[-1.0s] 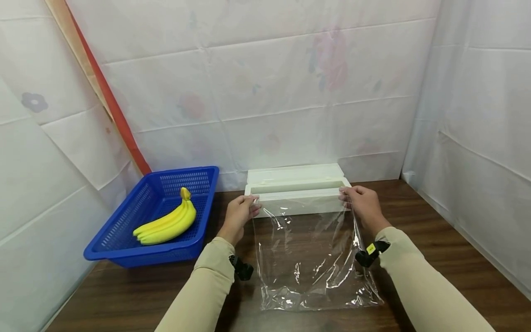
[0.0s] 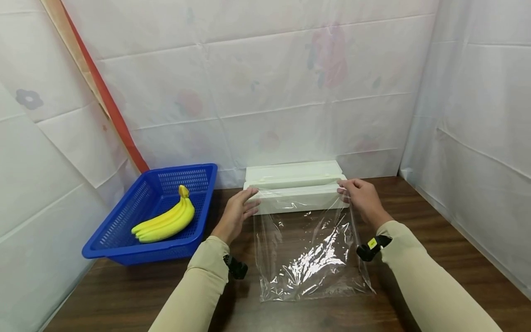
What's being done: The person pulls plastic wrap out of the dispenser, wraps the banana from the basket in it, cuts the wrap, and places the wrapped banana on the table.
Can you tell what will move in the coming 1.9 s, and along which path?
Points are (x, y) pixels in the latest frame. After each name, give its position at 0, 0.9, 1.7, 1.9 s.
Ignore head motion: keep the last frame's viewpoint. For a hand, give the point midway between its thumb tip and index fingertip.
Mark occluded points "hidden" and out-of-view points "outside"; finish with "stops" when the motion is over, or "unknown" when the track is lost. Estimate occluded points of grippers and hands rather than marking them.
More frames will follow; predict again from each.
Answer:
left hand: (247, 189) (242, 184) (238, 182) (237, 182)

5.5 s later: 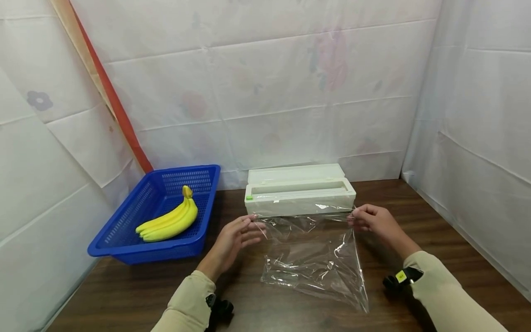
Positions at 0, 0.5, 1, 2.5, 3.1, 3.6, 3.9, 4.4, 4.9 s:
clear plastic wrap sheet: (311, 251) (311, 253) (313, 251) (313, 252) (308, 256) (306, 260) (307, 264) (309, 269) (311, 270)
left hand: (247, 219) (250, 228) (256, 239) (264, 282) (261, 314) (262, 329) (260, 329) outside outside
right hand: (346, 214) (350, 218) (353, 220) (349, 256) (345, 292) (344, 318) (350, 327) outside outside

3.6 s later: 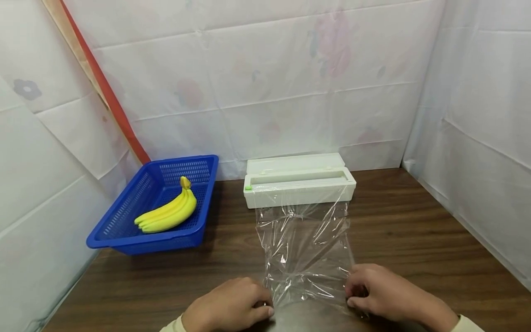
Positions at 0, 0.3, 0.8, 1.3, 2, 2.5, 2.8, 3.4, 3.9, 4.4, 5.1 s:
clear plastic wrap sheet: (305, 251) (307, 255) (308, 259) (310, 261) (308, 261) stops
left hand: (263, 318) (260, 317) (257, 326) (258, 331) (267, 276) (262, 280) (261, 280) (260, 275) (255, 268) (258, 280) (256, 292)
right hand: (342, 306) (348, 315) (361, 323) (365, 323) (336, 271) (340, 276) (341, 274) stops

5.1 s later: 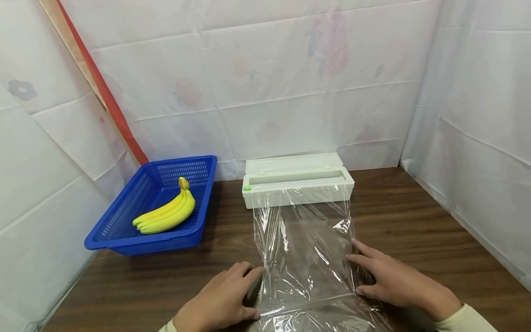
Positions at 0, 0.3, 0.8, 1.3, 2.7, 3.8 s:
left hand: (256, 293) (254, 296) (251, 295) (252, 301) (245, 289) (241, 279)
right hand: (344, 273) (345, 276) (347, 277) (347, 274) (353, 255) (356, 256)

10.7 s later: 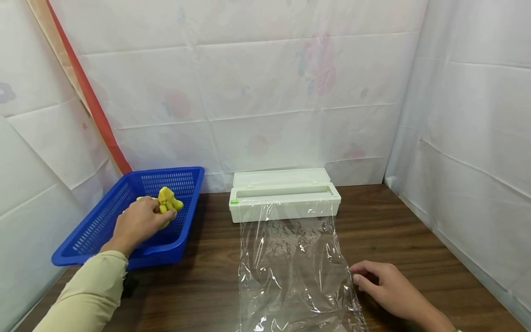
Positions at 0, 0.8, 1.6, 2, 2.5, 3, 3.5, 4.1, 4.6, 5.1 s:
yellow banana bunch: (160, 207) (162, 198) (172, 186) (182, 187) (190, 195) (198, 194) (208, 200) (228, 211) (242, 219) (257, 227)
left hand: (160, 216) (158, 208) (161, 198) (162, 193) (171, 195) (170, 194) (174, 195) (195, 203) (208, 209) (223, 219)

